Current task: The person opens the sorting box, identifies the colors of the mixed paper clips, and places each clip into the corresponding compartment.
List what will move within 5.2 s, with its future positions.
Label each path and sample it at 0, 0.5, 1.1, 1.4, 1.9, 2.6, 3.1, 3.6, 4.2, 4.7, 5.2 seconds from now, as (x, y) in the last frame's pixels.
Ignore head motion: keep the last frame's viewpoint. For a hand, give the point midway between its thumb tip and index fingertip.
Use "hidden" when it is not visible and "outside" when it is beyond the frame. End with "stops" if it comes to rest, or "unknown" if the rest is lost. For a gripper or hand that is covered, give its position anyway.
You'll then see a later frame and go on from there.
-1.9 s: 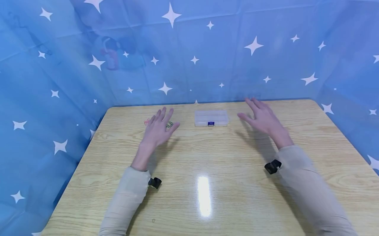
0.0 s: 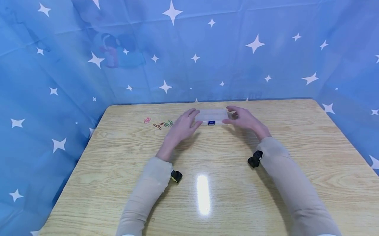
left hand: (205, 116) (213, 119) (214, 122) (214, 122) (214, 121) (215, 122) (215, 123) (215, 124) (210, 118) (207, 115) (205, 115)

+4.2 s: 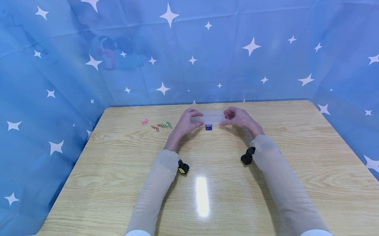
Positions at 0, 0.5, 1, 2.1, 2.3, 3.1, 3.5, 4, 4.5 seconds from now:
left hand: (208, 119) (205, 116) (203, 117) (200, 108) (198, 107) (196, 110) stops

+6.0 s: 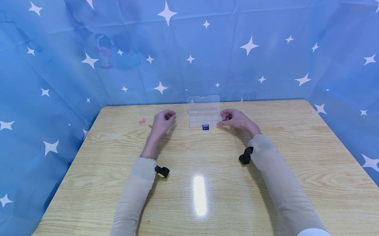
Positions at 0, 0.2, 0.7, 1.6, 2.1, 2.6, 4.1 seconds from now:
green paper clip: (168, 125) (168, 125) (168, 125) (170, 129) (171, 129) (173, 125) (192, 117)
left hand: (180, 115) (177, 117) (172, 121) (174, 126) (174, 129) (176, 125) (194, 118)

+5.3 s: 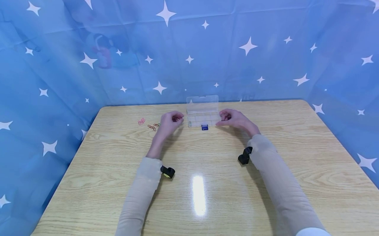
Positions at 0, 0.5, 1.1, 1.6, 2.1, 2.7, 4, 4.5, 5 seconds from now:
green paper clip: hidden hidden hidden (166, 123) (167, 123) (170, 120) (191, 118) (195, 123) (195, 123)
left hand: (188, 118) (179, 118) (171, 119) (170, 120) (170, 122) (173, 121) (192, 119) stops

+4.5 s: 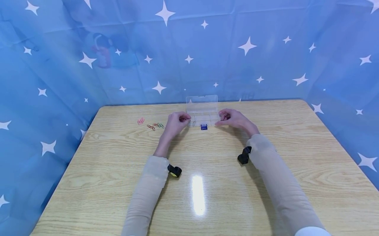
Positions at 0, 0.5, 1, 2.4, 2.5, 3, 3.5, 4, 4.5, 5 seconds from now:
green paper clip: (161, 125) (161, 125) hidden (163, 126) (163, 127) (164, 127) (165, 127) (167, 123) (172, 119) (181, 118)
left hand: (195, 119) (193, 119) (185, 119) (166, 124) (166, 124) (167, 126) (167, 127) (169, 124) (175, 121) (183, 119)

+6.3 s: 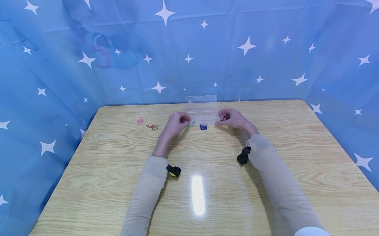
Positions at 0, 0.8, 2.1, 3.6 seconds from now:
left hand: (195, 121) (187, 120) (164, 121) (164, 124)

